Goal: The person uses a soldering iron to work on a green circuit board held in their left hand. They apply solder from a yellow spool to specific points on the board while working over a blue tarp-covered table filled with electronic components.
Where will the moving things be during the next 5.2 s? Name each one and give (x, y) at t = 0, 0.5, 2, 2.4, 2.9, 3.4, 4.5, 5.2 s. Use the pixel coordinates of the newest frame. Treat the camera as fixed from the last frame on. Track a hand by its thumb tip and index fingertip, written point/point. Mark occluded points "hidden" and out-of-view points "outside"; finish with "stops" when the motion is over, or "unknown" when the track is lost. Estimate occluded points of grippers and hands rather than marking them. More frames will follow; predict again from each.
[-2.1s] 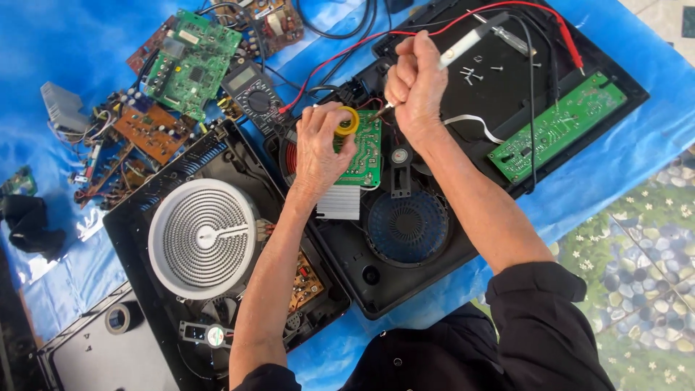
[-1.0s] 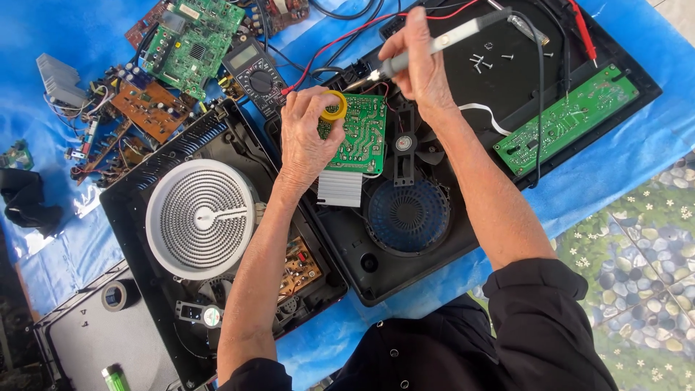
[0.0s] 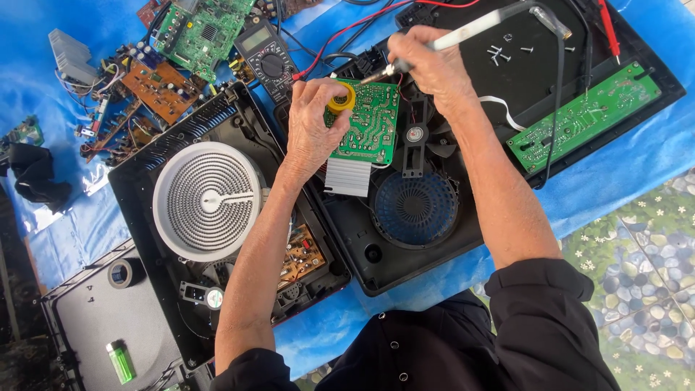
white and grey soldering iron: (439, 45) (437, 49) (428, 53) stops
yellow solder spool: (342, 97) (342, 97) (337, 107) (334, 110) stops
left hand: (341, 108)/(345, 93) (341, 107)/(344, 93) (339, 119)/(339, 104) (337, 123)/(337, 106) (335, 122)/(336, 106) (338, 125)/(338, 110) stops
right hand: (388, 43)/(395, 59) (389, 54)/(395, 69) (384, 59)/(391, 71) stops

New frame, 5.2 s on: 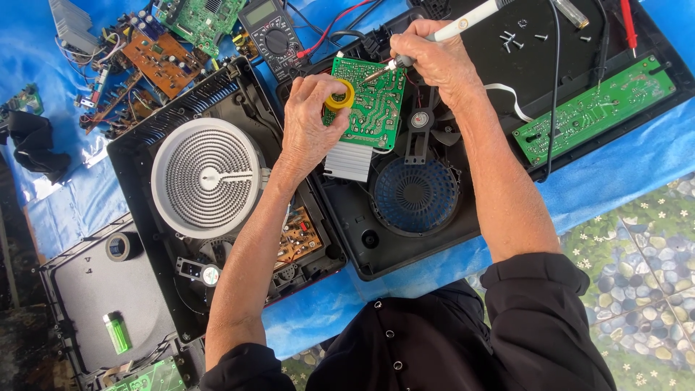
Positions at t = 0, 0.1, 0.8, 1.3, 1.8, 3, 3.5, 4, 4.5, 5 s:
white and grey soldering iron: (441, 35) (441, 34) (441, 34) (440, 36) (440, 37) hidden (596, 90) (694, 163) (611, 133) (577, 124)
yellow solder spool: (340, 95) (339, 94) (339, 93) (339, 92) (339, 93) (80, 285) (120, 315) (143, 300) hidden hidden
square green circuit board with heat sink: (367, 105) (366, 105) (366, 105) (366, 106) (366, 106) (352, 108) stops
left hand: (341, 106)/(342, 91) (342, 105)/(343, 92) (338, 105)/(341, 90) (339, 106)/(341, 90) (338, 106)/(341, 90) (90, 283)/(83, 288) (127, 317)/(122, 324) (114, 268)/(99, 264) (302, 205)/(294, 198) (312, 203)/(304, 198)

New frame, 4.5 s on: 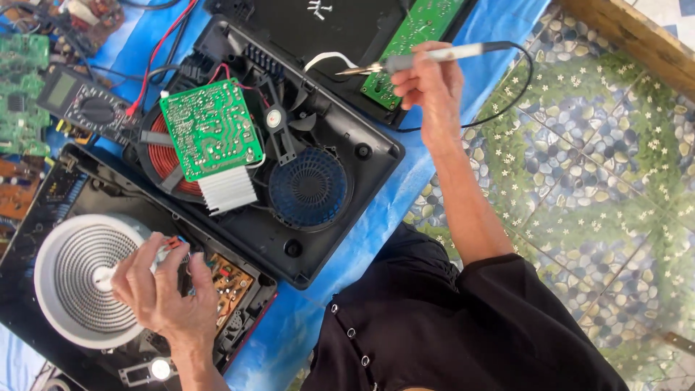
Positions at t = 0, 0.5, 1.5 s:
white and grey soldering iron: (430, 58) (402, 63) (376, 64)
left hand: (194, 251)/(186, 248) (210, 243)/(201, 243) (214, 237)/(210, 238)
right hand: (417, 54)/(413, 51) (409, 52)/(385, 55) (388, 75)/(376, 80)

